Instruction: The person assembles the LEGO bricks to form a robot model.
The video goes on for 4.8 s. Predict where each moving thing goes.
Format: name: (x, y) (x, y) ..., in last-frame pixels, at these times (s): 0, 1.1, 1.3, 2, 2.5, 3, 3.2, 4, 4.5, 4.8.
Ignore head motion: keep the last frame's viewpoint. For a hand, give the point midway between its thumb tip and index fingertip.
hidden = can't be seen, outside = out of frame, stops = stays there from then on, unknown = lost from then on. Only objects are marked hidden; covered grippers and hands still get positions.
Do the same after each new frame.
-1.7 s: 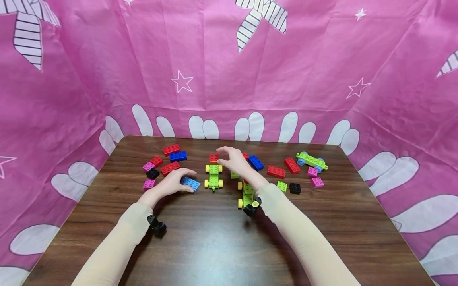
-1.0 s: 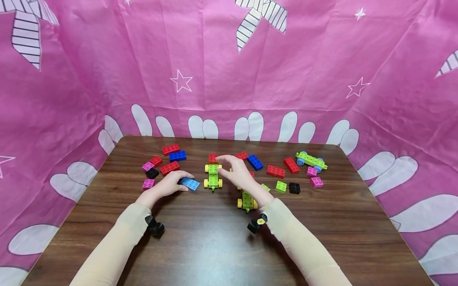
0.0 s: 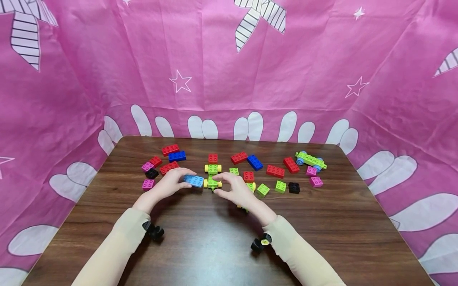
light blue 2x4 brick: (193, 181) (214, 192) (217, 195) (225, 211) (226, 222) (228, 230) (228, 231) stops
left hand: (197, 181) (219, 195) (222, 198) (224, 215) (224, 228) (225, 235) (226, 237) (225, 239) (223, 229) (215, 205)
right hand: (217, 186) (224, 194) (226, 198) (233, 214) (235, 227) (237, 235) (237, 237) (235, 239) stops

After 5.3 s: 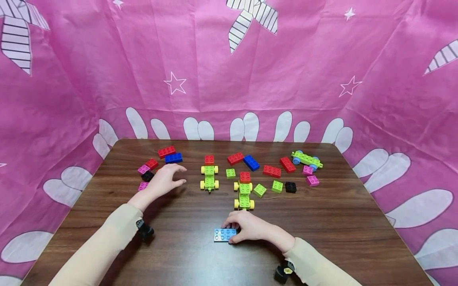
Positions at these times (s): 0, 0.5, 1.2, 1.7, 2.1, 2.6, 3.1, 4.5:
red 2x4 brick: (166, 170) (166, 170) (168, 168) (169, 168) (171, 170) (179, 174) (191, 185) (213, 230)
left hand: (188, 177) (176, 170) (174, 169) (174, 169) (177, 169) (187, 174) (201, 188) (223, 238)

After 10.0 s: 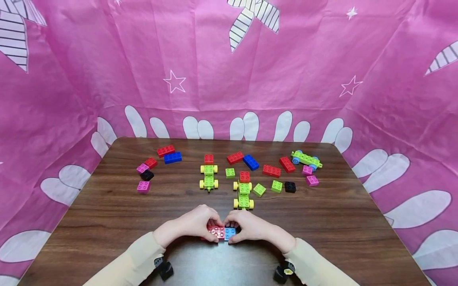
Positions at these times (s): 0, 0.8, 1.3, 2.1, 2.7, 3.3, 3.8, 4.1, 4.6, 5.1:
red 2x4 brick: (235, 157) (235, 157) (235, 157) (235, 157) (235, 157) (235, 157) (235, 154) (237, 151) (241, 149) (243, 155)
right hand: (229, 238) (241, 190) (246, 159) (242, 156) (240, 156) (238, 158) (239, 154) (241, 151) (244, 150) (247, 158)

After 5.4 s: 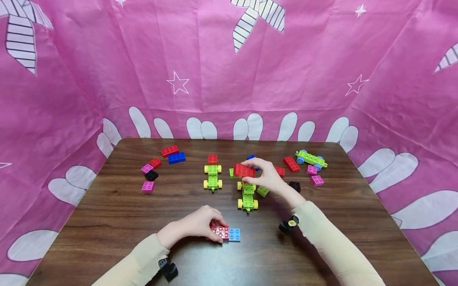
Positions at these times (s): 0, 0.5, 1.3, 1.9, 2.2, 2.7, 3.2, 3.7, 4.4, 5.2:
red 2x4 brick: (245, 171) (245, 198) (242, 227) (241, 230) (240, 230) (240, 230) (239, 230) stops
right hand: (247, 173) (245, 201) (242, 233) (240, 236) (240, 237) (239, 237) stops

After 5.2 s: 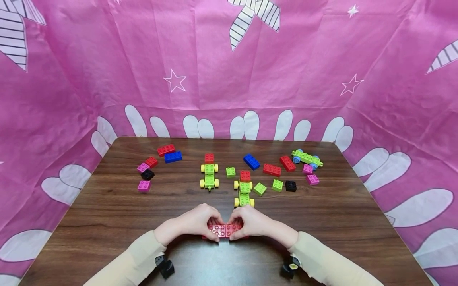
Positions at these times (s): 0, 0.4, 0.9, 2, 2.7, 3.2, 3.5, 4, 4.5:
red 2x4 brick: (216, 230) (215, 230) (214, 231) (213, 231) (215, 227) (217, 211) (220, 202) (223, 189) (227, 180)
red 2x4 brick: (233, 230) (233, 230) (232, 230) (227, 228) (228, 226) (231, 210) (234, 203) (238, 190) (240, 181)
left hand: (225, 237) (224, 237) (219, 237) (208, 239) (209, 233) (214, 214) (216, 204) (218, 191) (219, 177)
right hand: (233, 237) (234, 236) (229, 235) (218, 238) (219, 232) (221, 216) (224, 207) (228, 193) (231, 183)

